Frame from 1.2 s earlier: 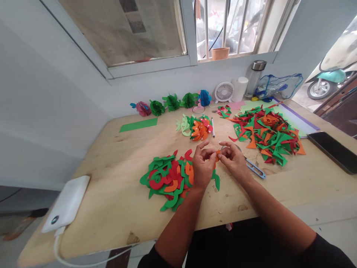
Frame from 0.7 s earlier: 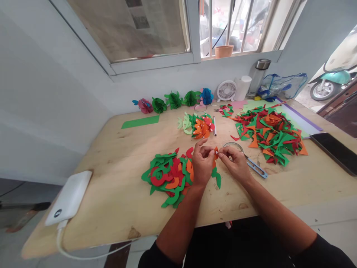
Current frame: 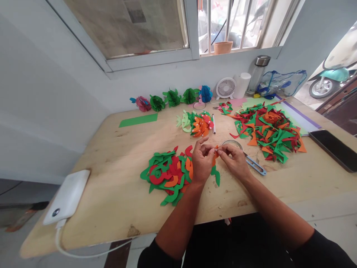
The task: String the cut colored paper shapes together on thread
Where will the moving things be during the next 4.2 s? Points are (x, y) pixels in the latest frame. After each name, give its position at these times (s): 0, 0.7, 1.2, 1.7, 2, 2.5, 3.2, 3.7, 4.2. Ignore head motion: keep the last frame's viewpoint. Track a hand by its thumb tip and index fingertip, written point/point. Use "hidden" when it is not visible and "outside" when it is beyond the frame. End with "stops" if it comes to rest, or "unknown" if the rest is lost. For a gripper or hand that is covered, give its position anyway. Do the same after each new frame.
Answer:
orange wavy paper cutout: (215, 153) (216, 154) (217, 154) (217, 154) (218, 154) (217, 157) (219, 163) (219, 163) (214, 159)
left hand: (215, 150)/(210, 139) (215, 151)/(211, 139) (215, 152)/(212, 139) (216, 152)/(214, 140) (217, 153)/(214, 140) (216, 151)/(211, 140) (221, 158)/(220, 145) (221, 159)/(221, 147) (217, 150)/(209, 137)
right hand: (218, 152)/(217, 155) (221, 152)/(220, 154) (221, 153)/(221, 155) (221, 153)/(222, 155) (221, 153)/(222, 156) (221, 151)/(221, 153) (224, 146)/(222, 149) (225, 147)/(223, 149) (224, 147)/(225, 150)

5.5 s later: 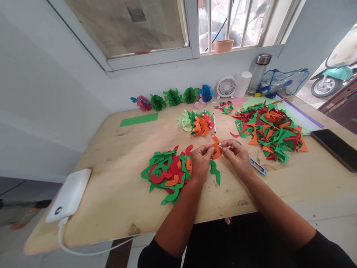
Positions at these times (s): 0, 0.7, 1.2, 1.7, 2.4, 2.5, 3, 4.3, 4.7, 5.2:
orange wavy paper cutout: (216, 148) (216, 146) (215, 146) (215, 146) (213, 145) (214, 145) (213, 145) (216, 147) (222, 141) (220, 141)
left hand: (216, 148)/(216, 147) (217, 147)/(217, 146) (215, 146)/(215, 145) (218, 148)/(215, 146) (217, 146)/(214, 146) (217, 146)/(214, 146) (214, 147)/(209, 140) (218, 148)/(215, 145) (224, 151)/(222, 153) (221, 149)/(220, 151)
right hand: (222, 148)/(220, 147) (221, 151)/(216, 147) (221, 151)/(217, 149) (221, 151)/(217, 149) (219, 152)/(214, 150) (218, 152)/(214, 149) (218, 153)/(214, 151) (220, 150)/(220, 153) (225, 147)/(225, 150) (246, 142)/(243, 142)

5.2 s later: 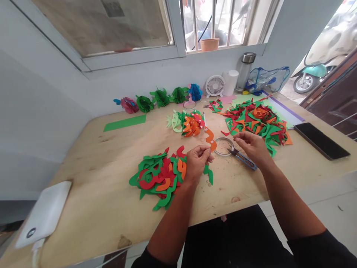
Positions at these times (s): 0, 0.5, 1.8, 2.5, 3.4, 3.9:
orange wavy paper cutout: (210, 140) (211, 140) (227, 146) (246, 161) (219, 141) (212, 139)
left hand: (212, 149)/(211, 151) (212, 149)/(211, 150) (221, 156)/(223, 157) (236, 167)/(238, 170) (220, 151)/(221, 152) (213, 147)/(213, 146)
right hand: (236, 140)/(233, 140) (236, 147)/(232, 146) (236, 146)/(234, 148) (236, 147)/(235, 150) (239, 140)/(240, 141) (218, 148)/(218, 149)

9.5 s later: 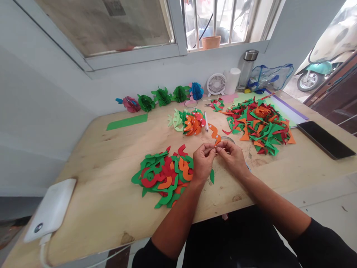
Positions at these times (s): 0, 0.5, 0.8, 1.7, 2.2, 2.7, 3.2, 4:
orange wavy paper cutout: (215, 135) (211, 139) (211, 139) (210, 139) (210, 140) (210, 140) (213, 143) (215, 142)
left hand: (217, 149)/(215, 147) (217, 150)/(217, 149) (216, 149)/(215, 150) (218, 149)/(217, 150) (217, 151)/(217, 150) (218, 150)/(217, 150) (216, 149)/(216, 150) (221, 150)/(219, 154)

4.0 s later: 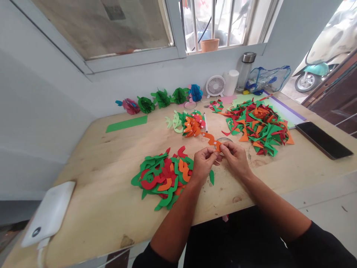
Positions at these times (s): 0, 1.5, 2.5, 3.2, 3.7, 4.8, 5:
orange wavy paper cutout: (214, 143) (217, 153) (214, 158) (215, 159) (233, 166) (236, 170) (235, 170)
left hand: (220, 151)/(219, 155) (219, 152)/(219, 146) (215, 150)/(214, 151) (215, 151)/(215, 151) (232, 166)/(234, 168) (236, 171)/(237, 172) (236, 171)/(237, 172)
right hand: (221, 147)/(219, 152) (221, 149)/(220, 154) (237, 143)/(235, 146) (235, 147)/(235, 149) (235, 149)/(235, 151) stops

